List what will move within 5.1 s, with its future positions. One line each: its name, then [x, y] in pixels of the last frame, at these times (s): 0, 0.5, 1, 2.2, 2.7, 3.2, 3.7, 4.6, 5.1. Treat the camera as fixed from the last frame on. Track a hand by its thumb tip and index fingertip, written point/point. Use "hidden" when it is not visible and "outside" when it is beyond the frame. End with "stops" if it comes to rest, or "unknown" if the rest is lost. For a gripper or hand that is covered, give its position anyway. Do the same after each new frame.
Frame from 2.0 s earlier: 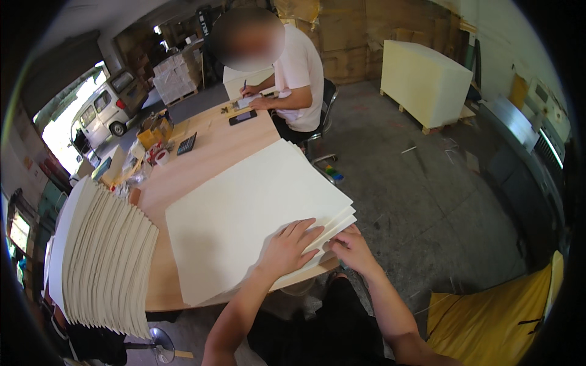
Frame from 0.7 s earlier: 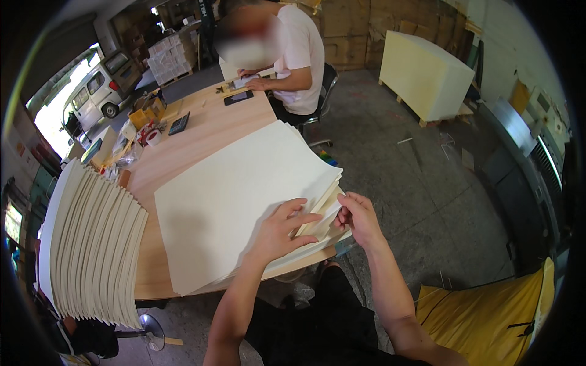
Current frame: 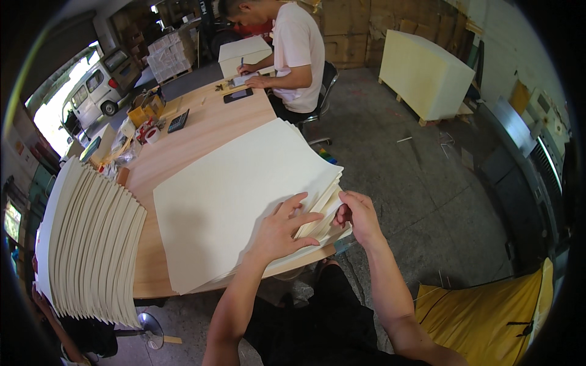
left hand: [314, 237]/[321, 217] [309, 228]/[318, 213] [314, 239]/[319, 217] [315, 237]/[324, 210] [314, 229]/[316, 202] [308, 226]/[322, 215] [320, 243]/[323, 216] [312, 232]/[322, 219] [318, 241]/[324, 219]
right hand: [342, 191]/[341, 210] [338, 197]/[342, 215] [343, 194]/[346, 213] [328, 242]/[320, 228] [349, 222]/[362, 224] [342, 197]/[348, 214] [341, 196]/[347, 212] [344, 196]/[347, 212] [347, 197]/[349, 214]

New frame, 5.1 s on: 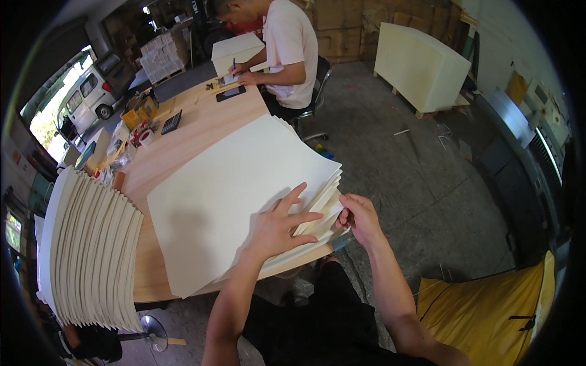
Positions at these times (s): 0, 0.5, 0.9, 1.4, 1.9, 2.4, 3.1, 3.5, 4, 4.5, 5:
fanned batch of white paper sheets: [238, 195] [237, 195] [238, 195] [237, 196] [237, 197] [241, 195] [240, 195] [240, 194] [240, 194] [284, 175] [240, 194]
left hand: [315, 240]/[319, 218] [308, 229]/[319, 217] [313, 234]/[320, 217] [314, 237]/[321, 217] [315, 237]/[321, 217] [313, 232]/[314, 197] [308, 219]/[315, 193] [308, 224]/[319, 213] [314, 241]/[322, 213] [314, 240]/[322, 213] [307, 224]/[323, 210]
right hand: [343, 194]/[345, 212] [340, 192]/[344, 210] [344, 194]/[345, 211] [339, 194]/[342, 210] [333, 229]/[336, 221] [324, 240]/[316, 225] [334, 207]/[347, 215] [338, 195]/[345, 212] [339, 194]/[345, 210] [345, 197]/[346, 214] [336, 206]/[343, 216]

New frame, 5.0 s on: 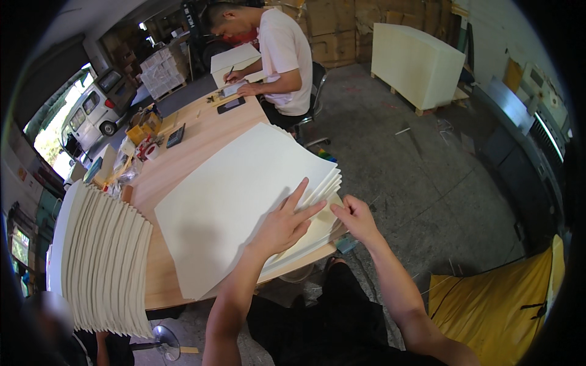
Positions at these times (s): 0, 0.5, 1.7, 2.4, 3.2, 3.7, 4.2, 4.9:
fanned batch of white paper sheets: [243, 199] [242, 200] [243, 201] [242, 201] [244, 202] [241, 205] [239, 222] [245, 225]
left hand: [308, 224]/[323, 210] [317, 240]/[321, 217] [313, 236]/[323, 216] [317, 239]/[323, 216] [311, 242]/[315, 214] [279, 253]/[271, 234] [304, 260]/[293, 244] [190, 279]/[207, 269]
right hand: [336, 205]/[343, 215] [336, 194]/[342, 209] [340, 194]/[344, 209] [341, 193]/[344, 207] [320, 248]/[312, 233] [312, 249]/[317, 217] [337, 215]/[329, 214] [339, 214]/[328, 211]

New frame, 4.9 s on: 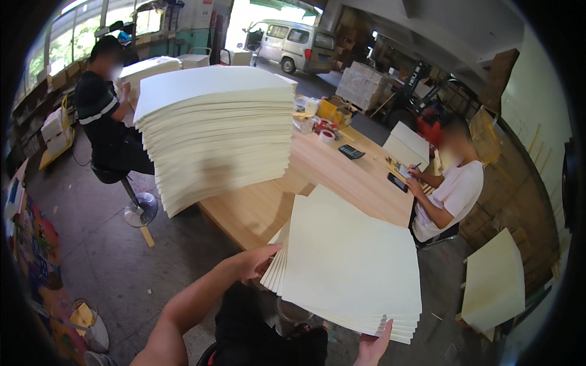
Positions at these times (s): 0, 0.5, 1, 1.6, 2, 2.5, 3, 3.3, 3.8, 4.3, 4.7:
fanned batch of white paper sheets: [348, 265] [353, 261] [247, 79] [209, 87] [215, 71] stops
stack of white paper sheets: [279, 238] [279, 238] [279, 238] [279, 238] [279, 238] [354, 259] [361, 267] [363, 266] [371, 268] [364, 267] [372, 268]
left hand: [286, 249]/[297, 256] [300, 262]/[307, 244] [160, 104]/[165, 95] [151, 87]/[158, 90] [112, 113]/[117, 107] [259, 237]/[262, 231] [257, 230]/[260, 221] [250, 226]/[258, 220] [284, 227]/[290, 221] [364, 305]/[367, 305] [364, 301]/[370, 299]
right hand: [393, 321]/[386, 313] [400, 313]/[395, 307] [323, 102]/[319, 98] [260, 83]/[261, 86] [353, 275]/[350, 276] [386, 321]/[385, 316] [388, 322]/[386, 316] [393, 320]/[391, 312] [392, 323]/[388, 313] [388, 325]/[384, 337] [402, 309]/[397, 322]

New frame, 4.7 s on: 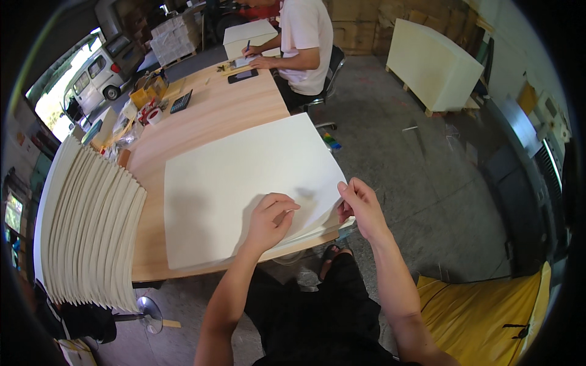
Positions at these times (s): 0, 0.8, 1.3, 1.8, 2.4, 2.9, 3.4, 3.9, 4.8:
left hand: [294, 215]/[297, 208] [302, 224]/[302, 204] [306, 223]/[301, 200] [305, 230]/[304, 206] [307, 232]/[306, 205] [308, 232]/[314, 202] [310, 223]/[311, 195] [304, 215]/[312, 203] [306, 215]/[311, 197]
right hand: [338, 186]/[349, 201] [336, 179]/[340, 196] [335, 183]/[344, 201] [341, 179]/[346, 199] [354, 194]/[357, 208] [321, 241]/[313, 225] [353, 216]/[364, 220] [336, 187]/[343, 205] [333, 188]/[340, 206]

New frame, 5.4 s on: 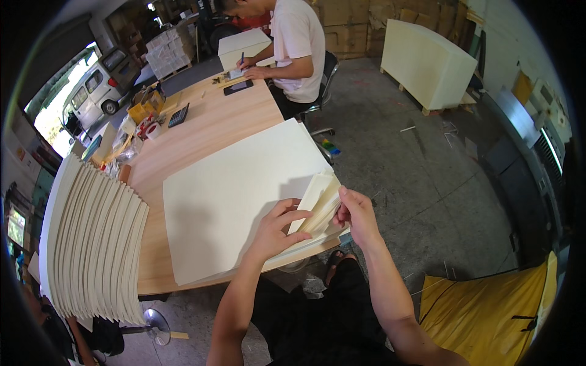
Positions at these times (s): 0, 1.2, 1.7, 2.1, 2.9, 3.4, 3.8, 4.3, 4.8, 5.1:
left hand: [308, 233]/[309, 214] [313, 236]/[316, 216] [310, 239]/[315, 216] [311, 233]/[312, 211] [306, 219]/[303, 198] [305, 219]/[302, 198] [305, 220]/[313, 206] [301, 221]/[312, 216] [317, 241]/[317, 215] [315, 238]/[317, 213]
right hand: [340, 189]/[343, 210] [340, 190]/[345, 208] [321, 239]/[316, 222] [323, 238]/[317, 225] [339, 201]/[348, 214] [337, 197]/[351, 212] [338, 195]/[348, 212] [334, 194]/[342, 210] [340, 190]/[343, 208] [340, 191]/[344, 209]

